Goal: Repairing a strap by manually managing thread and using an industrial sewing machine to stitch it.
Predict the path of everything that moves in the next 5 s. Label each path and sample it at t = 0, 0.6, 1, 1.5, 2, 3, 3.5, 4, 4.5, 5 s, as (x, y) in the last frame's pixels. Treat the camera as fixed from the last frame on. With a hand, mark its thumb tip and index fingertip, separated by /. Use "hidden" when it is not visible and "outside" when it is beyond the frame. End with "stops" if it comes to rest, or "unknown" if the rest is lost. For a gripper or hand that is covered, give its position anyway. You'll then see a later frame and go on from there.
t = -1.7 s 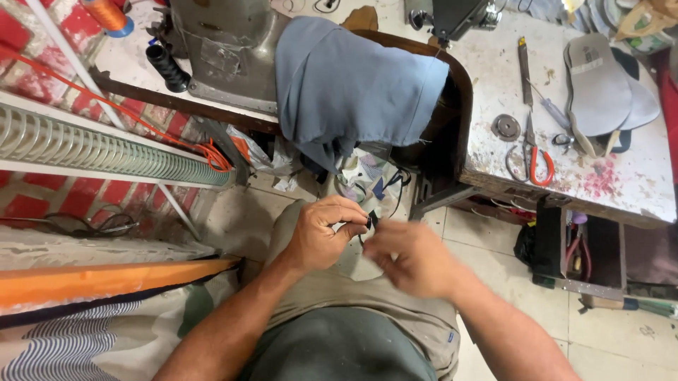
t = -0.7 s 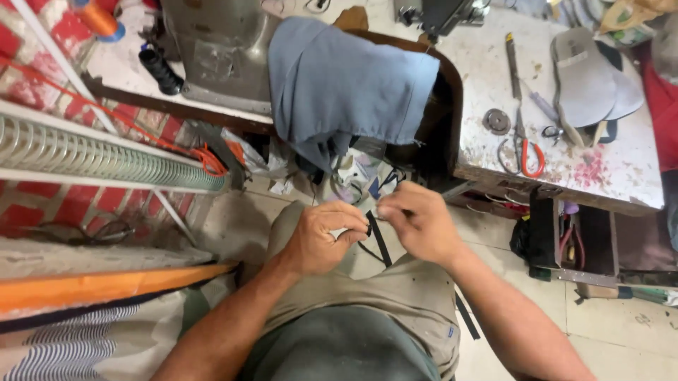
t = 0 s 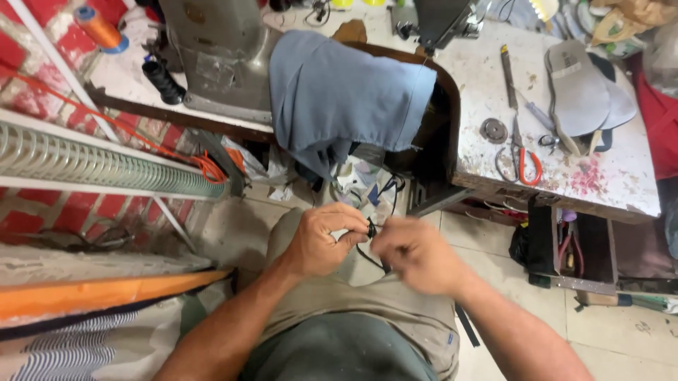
right hand: (376, 240)/(365, 243) (370, 250)/(366, 256) (377, 233)/(368, 240) (366, 255)/(357, 260) (371, 247)/(363, 251) (381, 237)/(370, 245) (376, 246)/(365, 251) (369, 252)/(365, 260) (371, 228)/(365, 237) (369, 249)/(362, 255)

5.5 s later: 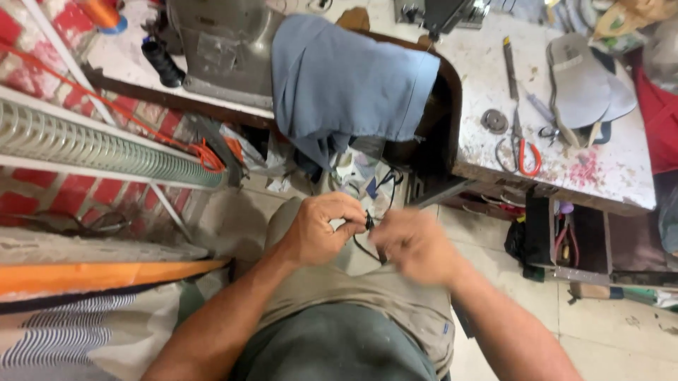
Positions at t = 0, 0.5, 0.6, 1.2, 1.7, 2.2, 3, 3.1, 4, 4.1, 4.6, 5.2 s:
right hand: (373, 236)/(365, 241) (376, 244)/(370, 251) (386, 218)/(378, 229) (373, 233)/(368, 238) (374, 234)/(372, 243) (373, 219)/(367, 225) (374, 226)/(364, 229) (367, 251)/(358, 256) (366, 236)/(361, 243) (368, 231)/(361, 238) (365, 240)/(358, 246) (362, 246)/(353, 250)

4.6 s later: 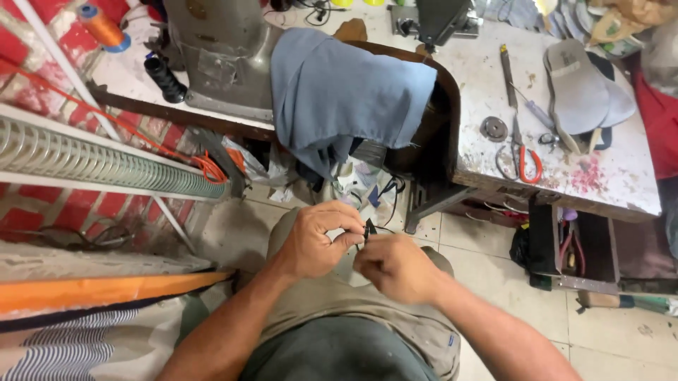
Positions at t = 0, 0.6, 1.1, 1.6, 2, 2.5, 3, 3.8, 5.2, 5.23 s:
small bobbin with black thread: (367, 233) (368, 234) (369, 237) (381, 242) (384, 244) (381, 246) (380, 252) (381, 249) (369, 233) (367, 235)
left hand: (366, 232)/(365, 233) (368, 235)/(368, 237) (367, 241)/(368, 242) (376, 244)/(381, 253) (379, 247)/(384, 251) (382, 252)/(380, 246) (379, 256)/(376, 250) (375, 251)/(378, 247) (367, 236)/(367, 236) (366, 236)/(366, 235)
right hand: (367, 251)/(360, 258) (365, 258)/(355, 261) (368, 252)/(361, 256) (379, 236)/(374, 239) (386, 230)/(382, 234) (388, 237)/(386, 238) (386, 246)/(384, 242) (390, 225)/(384, 226) (370, 246)/(373, 254) (366, 258)/(367, 265)

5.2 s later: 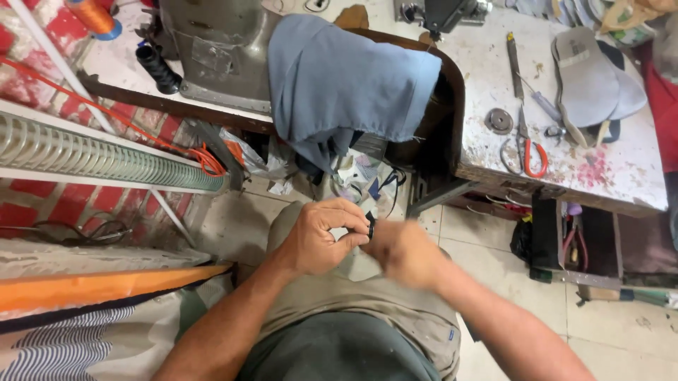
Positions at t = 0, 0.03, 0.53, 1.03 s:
right hand: (372, 242)/(375, 251) (367, 255)/(368, 262) (376, 230)/(376, 237) (377, 224)/(371, 229)

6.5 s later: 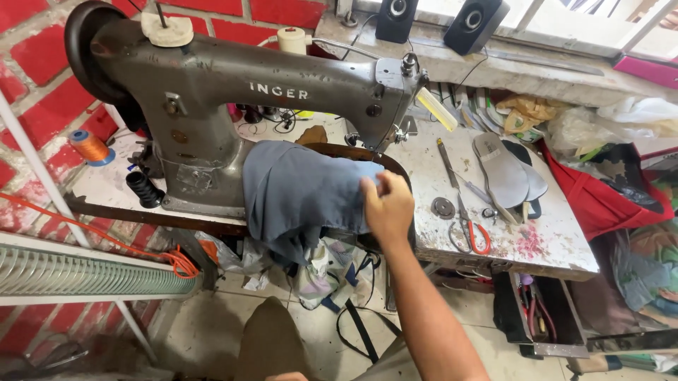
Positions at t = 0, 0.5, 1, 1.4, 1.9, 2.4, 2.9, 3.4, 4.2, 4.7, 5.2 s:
small bobbin with black thread: hidden hidden hidden (314, 312) (337, 319) (331, 311) (327, 317) (330, 323) (341, 307) stops
right hand: (364, 179)/(375, 179) (371, 196)/(367, 202) (323, 320)/(326, 300) (353, 350)/(343, 335) (343, 343)/(343, 302) (336, 333)/(345, 311) (329, 345)/(327, 347) (329, 351)/(328, 354) (336, 337)/(333, 340) (352, 292)/(346, 297) (343, 343)/(342, 349)

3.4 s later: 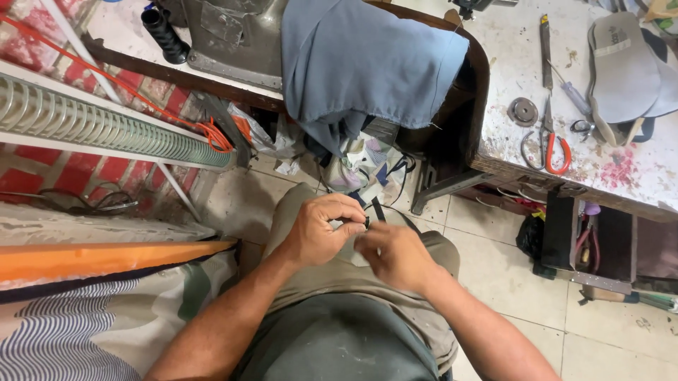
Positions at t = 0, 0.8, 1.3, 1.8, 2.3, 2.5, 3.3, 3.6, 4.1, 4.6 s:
small bobbin with black thread: (367, 222) (383, 209) (387, 216) stops
left hand: (365, 224)/(366, 221) (381, 211)/(380, 209) (387, 217)/(386, 215) (384, 215)/(383, 213) (387, 217)/(386, 215) (385, 214)/(384, 213) (387, 217)/(386, 217) stops
right hand: (360, 248)/(359, 251) (371, 237)/(367, 240) (398, 196)/(390, 200) (378, 244)/(375, 250) (393, 210)/(383, 213) (396, 213)/(385, 219) (398, 220)/(386, 224) (401, 210)/(388, 216) (376, 251)/(368, 253) (385, 236)/(379, 236)

